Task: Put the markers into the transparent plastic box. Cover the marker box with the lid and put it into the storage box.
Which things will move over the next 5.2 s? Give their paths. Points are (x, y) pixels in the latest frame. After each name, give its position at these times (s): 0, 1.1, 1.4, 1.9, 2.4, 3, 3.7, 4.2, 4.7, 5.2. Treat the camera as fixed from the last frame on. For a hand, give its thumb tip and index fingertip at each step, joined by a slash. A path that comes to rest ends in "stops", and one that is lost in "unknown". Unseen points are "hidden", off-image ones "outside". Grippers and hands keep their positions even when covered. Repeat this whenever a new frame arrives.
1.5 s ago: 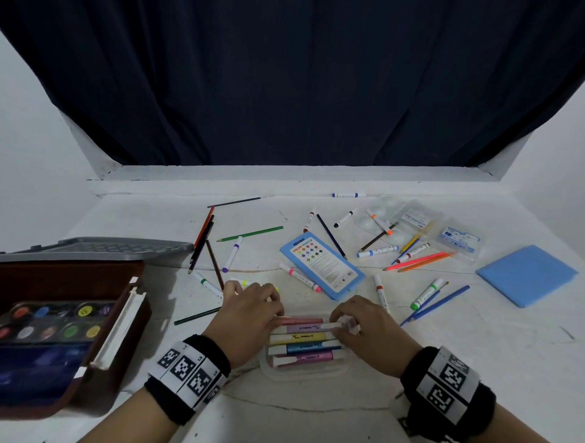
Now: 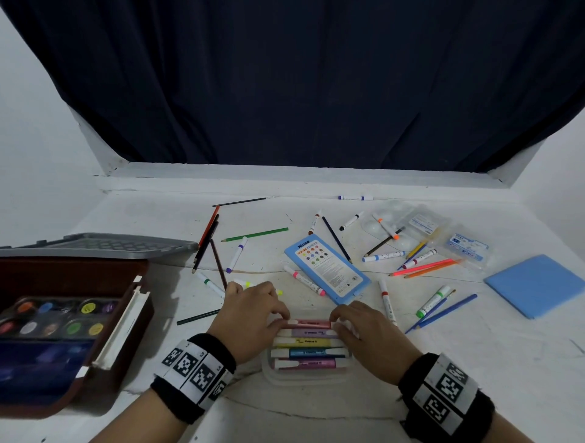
transparent plastic box: (309, 347) (309, 345) (305, 346) (238, 342) (242, 350) (298, 336) stops
white plastic lid: hidden hidden hidden (300, 361) (325, 311) (329, 293) (298, 330) stops
lilac highlighter marker: (311, 333) (311, 332) (310, 333) (240, 329) (242, 336) (296, 323) hidden hidden hidden hidden
left hand: (293, 313)/(292, 312) (285, 335)/(277, 308) (274, 339)/(280, 317) (203, 348)/(211, 319) (207, 352)/(219, 330) (263, 319)/(264, 302) (261, 325)/(269, 307) (263, 326)/(269, 307) (264, 328)/(265, 307) (264, 347)/(268, 308)
right hand: (331, 320)/(327, 322) (345, 314)/(338, 304) (361, 338)/(342, 303) (306, 373)/(301, 307) (325, 348)/(337, 280) (318, 321)/(353, 269) (301, 366)/(306, 292) (321, 365)/(318, 288) stops

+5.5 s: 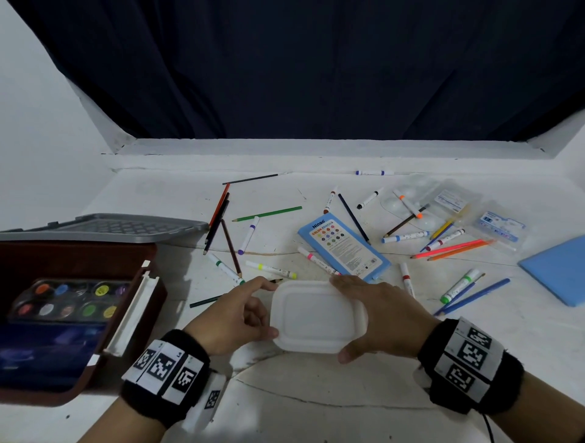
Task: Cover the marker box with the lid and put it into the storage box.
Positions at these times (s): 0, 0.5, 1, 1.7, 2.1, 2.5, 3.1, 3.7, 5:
transparent plastic box: (314, 325) (318, 323) (320, 322) (301, 324) (284, 287) (132, 291) outside outside outside
white plastic lid: (316, 316) (320, 315) (319, 315) (306, 315) (292, 275) (140, 271) outside outside outside
left hand: (278, 335)/(281, 292) (278, 334)/(284, 289) (278, 313)/(282, 289) (267, 312)/(266, 294) (222, 293)/(220, 277) (16, 300)/(24, 286) outside outside outside
right hand: (335, 357)/(331, 274) (337, 355)/(340, 269) (359, 306)/(360, 292) (314, 362)/(305, 277) (280, 314)/(298, 248) (89, 337)/(148, 236) outside outside/(9, 281) outside

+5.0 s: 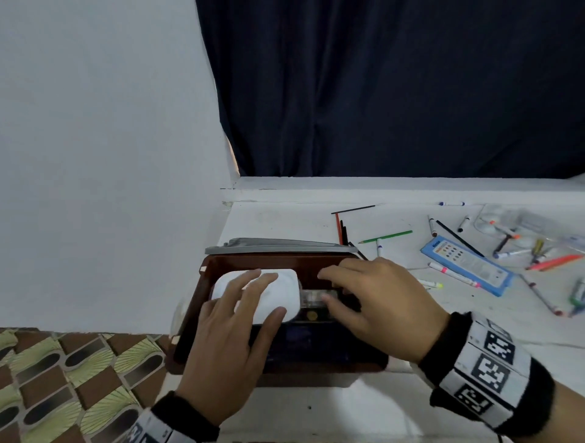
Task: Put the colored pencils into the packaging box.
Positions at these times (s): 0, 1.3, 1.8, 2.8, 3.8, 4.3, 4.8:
blue printed pencil packaging box: (467, 265) (463, 261) (479, 260) outside (461, 340) (459, 360) (455, 335)
left hand: (278, 310)/(276, 279) (500, 292)/(511, 266) (515, 286)/(531, 260) outside (490, 332)/(452, 343) (502, 362)/(467, 321) (511, 362)/(472, 297)
right hand: (322, 294)/(320, 286) outside outside outside (566, 340)/(502, 300) (547, 367)/(503, 309) (561, 336)/(518, 289)

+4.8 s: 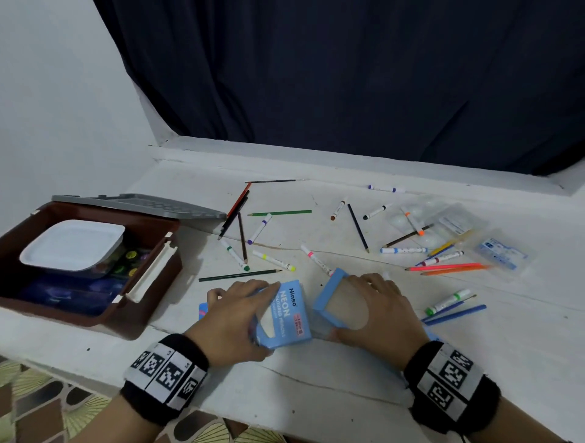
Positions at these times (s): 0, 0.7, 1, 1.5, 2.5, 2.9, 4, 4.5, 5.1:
blue printed pencil packaging box: (261, 317) (277, 304) (278, 312) (279, 309) (354, 331) (346, 318) (324, 327) (317, 307) (317, 307)
blue pencil packaging tray: (361, 315) (387, 313) (383, 319) (367, 311) (392, 264) (365, 248) (337, 258) stops
neon red pencil: (442, 267) (442, 267) (442, 267) (442, 267) (442, 267) (442, 267) (442, 267) (442, 267) (428, 270)
orange pencil: (453, 270) (453, 270) (453, 270) (453, 270) (453, 270) (453, 270) (453, 270) (453, 270) (435, 274)
left hand: (275, 351)/(280, 282) (288, 347)/(304, 275) (288, 352)/(308, 283) (293, 350)/(303, 277) (378, 317)/(360, 299) (351, 308)/(346, 273) (325, 314)/(329, 280) (415, 278)/(413, 268) (413, 272)/(410, 273)
right hand: (333, 337)/(344, 284) (343, 351)/(337, 283) (341, 359)/(334, 289) (353, 349)/(349, 281) (387, 288)/(398, 269) (366, 279)/(371, 256) (430, 289)/(425, 290) (461, 278)/(451, 273) (456, 271)/(441, 263)

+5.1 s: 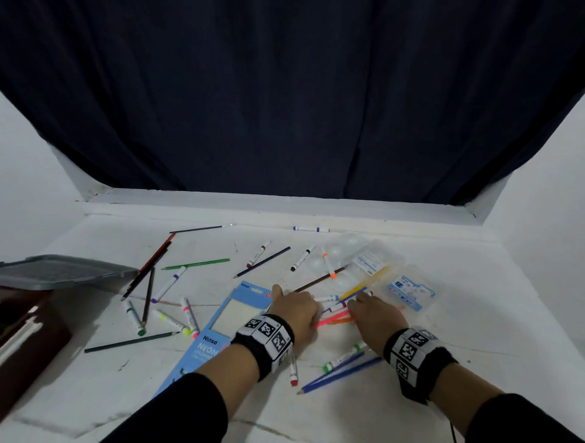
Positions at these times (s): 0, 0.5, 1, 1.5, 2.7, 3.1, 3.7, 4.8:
blue printed pencil packaging box: (197, 361) (197, 361) (197, 361) (197, 361) (197, 361) (197, 361) (154, 417) (188, 420)
blue pencil packaging tray: (239, 311) (239, 311) (239, 311) (239, 311) (239, 311) (239, 311) (222, 347) (214, 355)
neon red pencil: (334, 318) (285, 292) (212, 288) (233, 286) (205, 338) (207, 339) (203, 369) (189, 362)
orange pencil: (342, 321) (325, 283) (231, 294) (223, 305) (223, 327) (231, 333) (233, 335) hidden
left hand: (312, 323)/(307, 325) (256, 271)/(259, 276) (190, 256)/(197, 259) (215, 259)/(218, 264) (213, 328)/(218, 298) (214, 328)/(214, 300) (207, 353)/(211, 314) (197, 346)/(180, 334)
right hand: (361, 317)/(349, 308) (338, 290)/(330, 286) (256, 295)/(256, 286) (247, 301)/(245, 295) (230, 317)/(233, 303) (233, 330)/(240, 320) (234, 332)/(241, 320) (205, 362)/(217, 323)

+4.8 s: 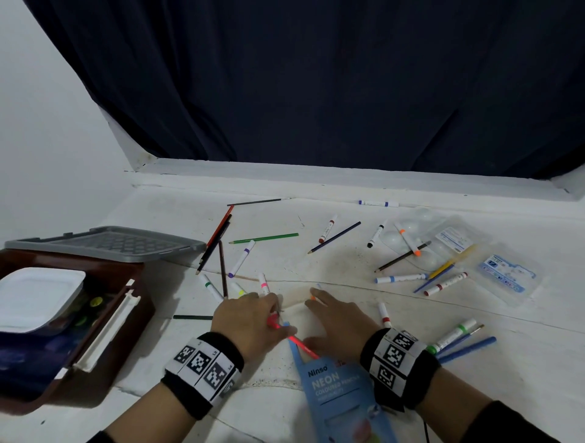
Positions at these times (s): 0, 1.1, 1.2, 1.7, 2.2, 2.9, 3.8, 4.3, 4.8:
blue printed pencil packaging box: (346, 402) (346, 402) (346, 402) (346, 402) (330, 403) (327, 404) (322, 379) stops
blue pencil packaging tray: (313, 333) (312, 331) (312, 331) (311, 319) (314, 315) stops
neon red pencil: (294, 340) (291, 332) (289, 329) (291, 312) (283, 303) stops
orange pencil: hidden hidden hidden hidden (307, 307) (294, 319) stops
dark green pencil: (194, 317) (194, 317) (194, 317) (194, 317) (194, 317) (194, 317) (226, 320) (228, 325) (257, 269)
dark brown pencil: (402, 257) (402, 257) (402, 257) (402, 257) (402, 257) (402, 257) (411, 252) (412, 252) (336, 244)
left hand: (299, 324)/(275, 310) (307, 332)/(295, 313) (304, 333)/(293, 315) (306, 323)/(304, 289) (303, 355)/(290, 322) (302, 355)/(293, 322) (223, 328)/(230, 317) (231, 317)/(231, 319) (265, 267)/(266, 255)
right hand: (304, 340)/(305, 300) (298, 341)/(303, 297) (298, 341)/(305, 296) (299, 325)/(315, 288) (310, 322)/(312, 316) (312, 330)/(313, 344) (375, 273)/(366, 261) (381, 269)/(378, 275) (339, 244)/(333, 242)

